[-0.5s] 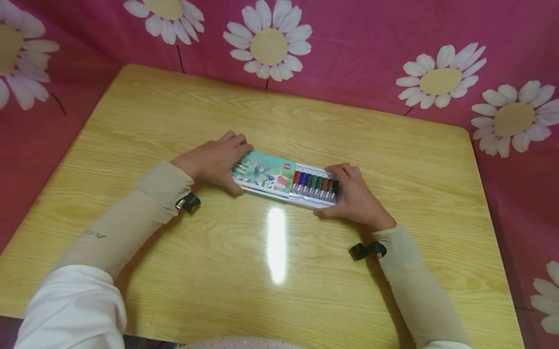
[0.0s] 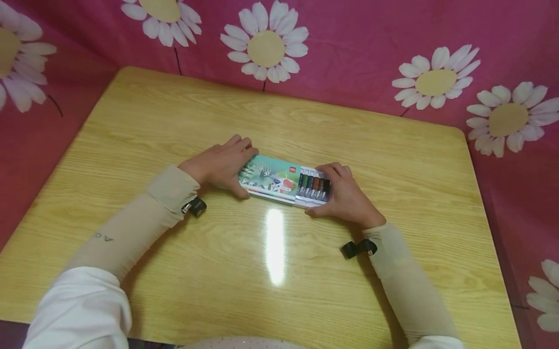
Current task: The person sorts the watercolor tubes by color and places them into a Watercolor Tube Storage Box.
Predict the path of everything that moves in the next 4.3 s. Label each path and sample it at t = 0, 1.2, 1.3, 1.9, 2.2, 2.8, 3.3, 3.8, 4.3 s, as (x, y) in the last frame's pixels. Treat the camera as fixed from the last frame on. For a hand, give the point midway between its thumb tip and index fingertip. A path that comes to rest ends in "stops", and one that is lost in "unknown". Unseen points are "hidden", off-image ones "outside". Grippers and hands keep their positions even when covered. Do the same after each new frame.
teal illustrated watercolor box sleeve: (266, 177) (280, 184) stops
white tray of watercolor tubes: (313, 187) (319, 190) (322, 192) stops
left hand: (260, 175) (273, 183) stops

